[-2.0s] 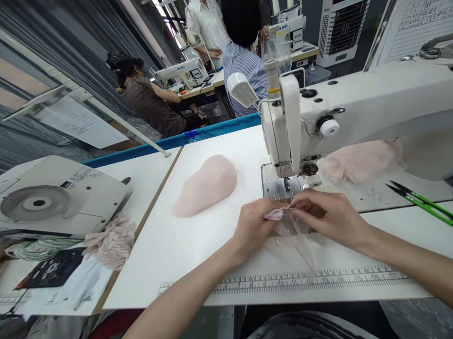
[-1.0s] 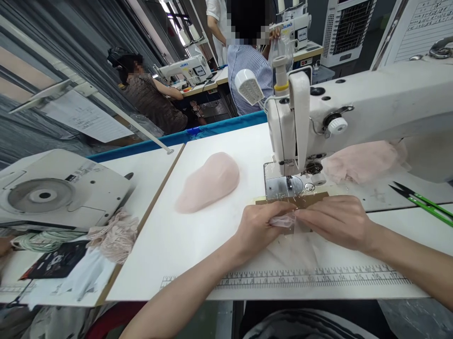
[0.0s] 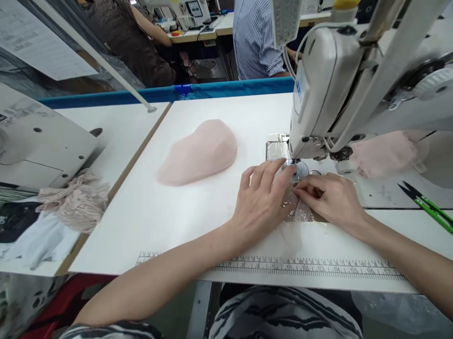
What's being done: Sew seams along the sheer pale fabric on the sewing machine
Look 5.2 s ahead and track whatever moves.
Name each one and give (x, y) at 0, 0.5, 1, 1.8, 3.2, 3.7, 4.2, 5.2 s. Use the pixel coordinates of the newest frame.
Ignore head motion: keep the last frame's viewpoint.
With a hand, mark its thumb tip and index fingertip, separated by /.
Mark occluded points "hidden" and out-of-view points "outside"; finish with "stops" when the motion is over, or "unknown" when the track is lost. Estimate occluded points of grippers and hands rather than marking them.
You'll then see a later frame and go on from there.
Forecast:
sheer pale pink fabric piece: (290, 209) (294, 207) (294, 198) (295, 193) (301, 177) (295, 191) (294, 189) (296, 176)
left hand: (293, 199)/(293, 170) (297, 203)/(300, 193) (294, 194)/(300, 184) (295, 191)/(300, 180) (302, 184)/(295, 189) (298, 206)/(292, 207) (295, 219)/(304, 204) (291, 189)/(298, 177)
right hand: (300, 189)/(300, 194) (306, 184)/(298, 184) (312, 192)/(300, 182) (314, 190)/(301, 179) (317, 176)/(307, 175) (315, 193)/(308, 197) (316, 198)/(305, 201) (309, 179)/(302, 173)

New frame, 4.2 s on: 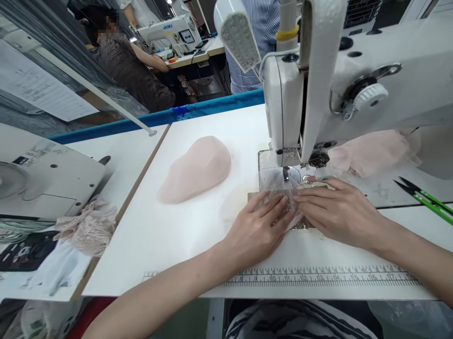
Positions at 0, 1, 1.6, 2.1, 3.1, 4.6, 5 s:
sheer pale pink fabric piece: (286, 197) (287, 183) (285, 186) (285, 185) (285, 180) (281, 198) (286, 193)
left hand: (289, 228)/(297, 212) (283, 197)/(290, 184) (281, 206)/(289, 194) (279, 202)/(286, 191) (279, 196)/(286, 185) (273, 193)/(284, 185) (276, 194)/(286, 189)
right hand: (308, 204)/(298, 209) (300, 185)/(294, 180) (299, 193)/(293, 193) (301, 190)/(292, 192) (302, 185)/(291, 183) (291, 210)/(284, 200) (294, 195)/(295, 186)

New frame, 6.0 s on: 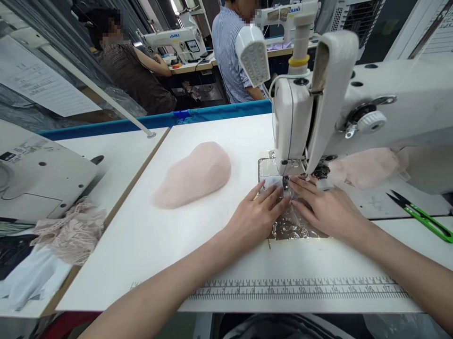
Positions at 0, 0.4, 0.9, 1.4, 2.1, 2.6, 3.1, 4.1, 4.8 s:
sheer pale pink fabric piece: (289, 198) (289, 199) (288, 199) (287, 198) (286, 196) (283, 190) (284, 185) (285, 227) (309, 248)
left hand: (275, 210)/(290, 197) (274, 209)/(289, 195) (274, 211)/(286, 196) (275, 212)/(285, 197) (277, 210)/(285, 196) (278, 206)/(284, 193) (277, 198)/(282, 181) (273, 208)/(272, 224) (328, 318)/(335, 296)
right hand: (297, 199)/(291, 183) (297, 206)/(292, 192) (302, 210)/(292, 214) (301, 211)/(294, 215) (300, 209)/(290, 208) (295, 212)/(288, 204) (295, 202)/(289, 193) (312, 205)/(293, 204) (306, 222)/(290, 223)

